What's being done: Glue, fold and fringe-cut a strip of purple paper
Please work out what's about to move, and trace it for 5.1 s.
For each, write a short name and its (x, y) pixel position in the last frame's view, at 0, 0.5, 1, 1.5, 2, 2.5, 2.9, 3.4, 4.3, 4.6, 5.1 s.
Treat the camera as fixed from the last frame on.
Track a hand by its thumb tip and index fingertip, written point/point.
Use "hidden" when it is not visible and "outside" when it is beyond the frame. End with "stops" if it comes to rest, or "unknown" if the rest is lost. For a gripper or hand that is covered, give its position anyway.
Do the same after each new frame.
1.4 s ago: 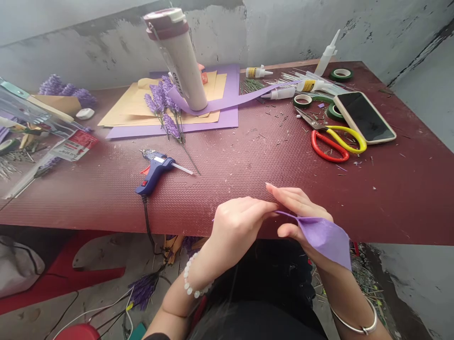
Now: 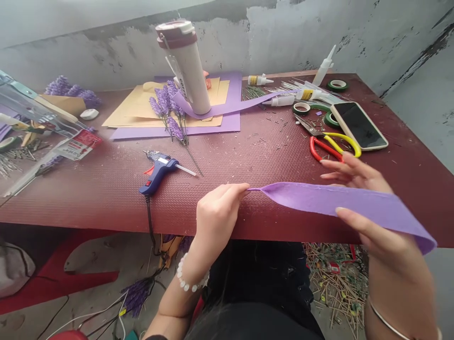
long purple paper strip: (312, 197) (304, 181) (300, 187) (297, 185) (297, 183) (285, 189) (274, 197) (335, 193) (346, 194) (283, 198) (271, 198)
left hand: (241, 187)/(250, 188) (238, 182)/(243, 184) (237, 186)/(243, 188) (244, 185)/(249, 184) (242, 182)/(248, 192) (249, 183)/(253, 193) (253, 188)/(258, 199) (262, 195)/(265, 197) (265, 197)/(270, 200) (256, 194)/(266, 199) (266, 197)/(268, 193)
right hand: (336, 203)/(349, 150) (333, 180)/(329, 183) (314, 213)/(317, 228) (274, 200)/(264, 199) (276, 196)/(268, 192) (279, 194)/(282, 181) (266, 192)/(262, 194) (272, 193)/(265, 201) (277, 195)/(270, 206) (275, 195)/(267, 189) (279, 193)/(270, 202)

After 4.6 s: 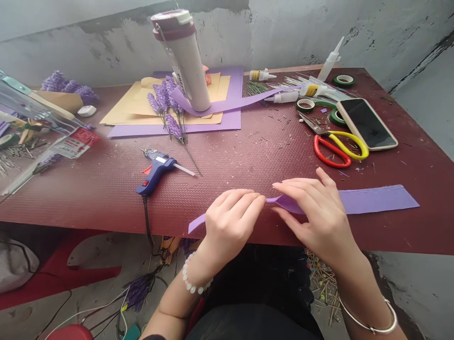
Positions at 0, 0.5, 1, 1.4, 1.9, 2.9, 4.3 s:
long purple paper strip: (285, 202) (273, 201) (272, 202) (353, 208) (274, 200) (356, 243) (282, 198)
left hand: (257, 198)/(267, 203) (267, 200)/(270, 197) (264, 197)/(267, 204) (266, 201)/(272, 199) (259, 196)/(266, 200) (268, 198)/(269, 210) (258, 187)/(262, 200)
right hand: (277, 199)/(269, 192) (282, 197)/(271, 206) (281, 198)/(275, 202) (288, 196)/(274, 203) (282, 196)/(277, 196) (285, 197)/(272, 205) (284, 201)/(286, 183)

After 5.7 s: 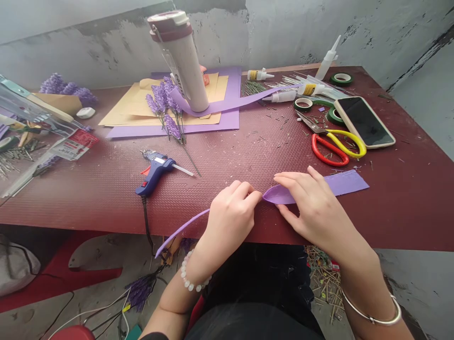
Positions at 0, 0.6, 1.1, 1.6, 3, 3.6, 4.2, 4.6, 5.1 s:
long purple paper strip: (272, 195) (267, 198) (268, 197) (265, 199) (213, 219) (212, 218) (209, 221) (212, 221) (206, 222)
left hand: (247, 191)/(255, 203) (249, 190)/(257, 203) (258, 192)/(263, 204) (268, 197)/(267, 192) (265, 197)/(266, 209) (270, 199)/(271, 207) (270, 196)/(270, 200) (271, 200)/(271, 212) (267, 195)/(268, 200)
right hand: (281, 195)/(272, 182) (274, 193)/(272, 201) (275, 194)/(269, 201) (281, 193)/(274, 201) (277, 193)/(272, 203) (281, 194)/(278, 204) (283, 193)/(279, 200) (283, 195)/(278, 208) (283, 193)/(279, 202)

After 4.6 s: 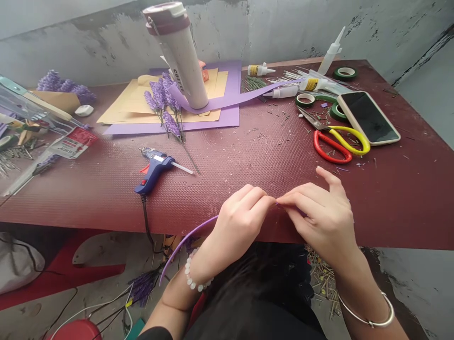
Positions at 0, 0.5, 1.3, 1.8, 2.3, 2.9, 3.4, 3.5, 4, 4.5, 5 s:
left hand: (272, 198)/(271, 211) (268, 193)/(269, 198) (265, 187)/(266, 204) (275, 190)/(276, 202) (280, 194)/(280, 203) (263, 190)/(265, 202) (276, 193)/(272, 203) (274, 193)/(270, 205) (274, 192)/(273, 205) (277, 195)/(276, 203) (279, 196)/(276, 199)
right hand: (284, 193)/(278, 207) (284, 191)/(280, 200) (286, 193)/(283, 198) (287, 195)/(283, 201) (293, 195)/(287, 207) (287, 194)/(283, 189) (284, 194)/(279, 201) (285, 194)/(281, 202) (286, 194)/(281, 203) stops

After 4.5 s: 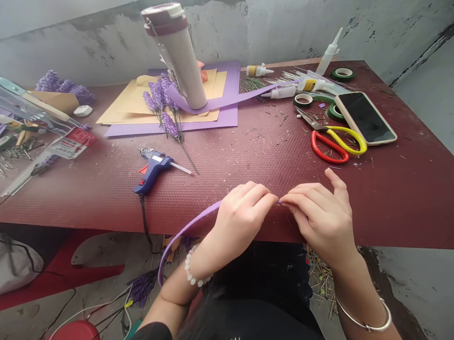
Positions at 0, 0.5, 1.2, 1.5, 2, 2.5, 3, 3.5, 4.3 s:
long purple paper strip: (204, 213) (203, 216) (203, 217) (202, 219) (201, 221) (203, 224) (204, 232) stops
left hand: (274, 194)/(273, 203) (276, 195)/(274, 199) (282, 198)/(279, 200) (273, 193)/(272, 204) (275, 195)/(273, 206) (285, 200)/(282, 201) (286, 203)/(283, 207) (282, 199)/(278, 208) (286, 202)/(279, 212)
right hand: (287, 194)/(281, 204) (285, 194)/(281, 204) (293, 193)/(286, 206) (292, 193)/(288, 200) (290, 196)/(287, 202) (287, 196)/(283, 209) (295, 200)/(292, 214) (289, 204)/(290, 200) (296, 200)/(298, 216)

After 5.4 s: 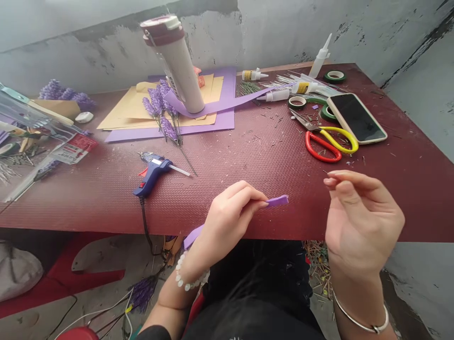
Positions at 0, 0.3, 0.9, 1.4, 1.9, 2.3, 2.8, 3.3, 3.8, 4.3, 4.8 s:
long purple paper strip: (195, 234) (197, 231) (198, 231) (197, 234) (198, 234) (198, 241) (197, 250) (196, 255) (199, 255) (246, 211) (242, 225)
left hand: (263, 196)/(265, 207) (263, 191)/(263, 200) (263, 190)/(264, 199) (265, 195)/(268, 203) (268, 198)/(272, 206) (272, 202)/(277, 209) (270, 207)/(274, 217) (262, 209)/(267, 219) (261, 208)/(266, 212) (251, 204)/(256, 208) (261, 212)/(264, 220)
right hand: (327, 178)/(330, 184) (290, 188)/(301, 195) (283, 191)/(297, 201) (287, 189)/(285, 193) (312, 180)/(303, 196) (314, 182)/(309, 191) (294, 202)/(300, 197) (293, 200)/(296, 204) (281, 207)/(286, 201) (276, 209)/(284, 194) (298, 198)/(287, 206)

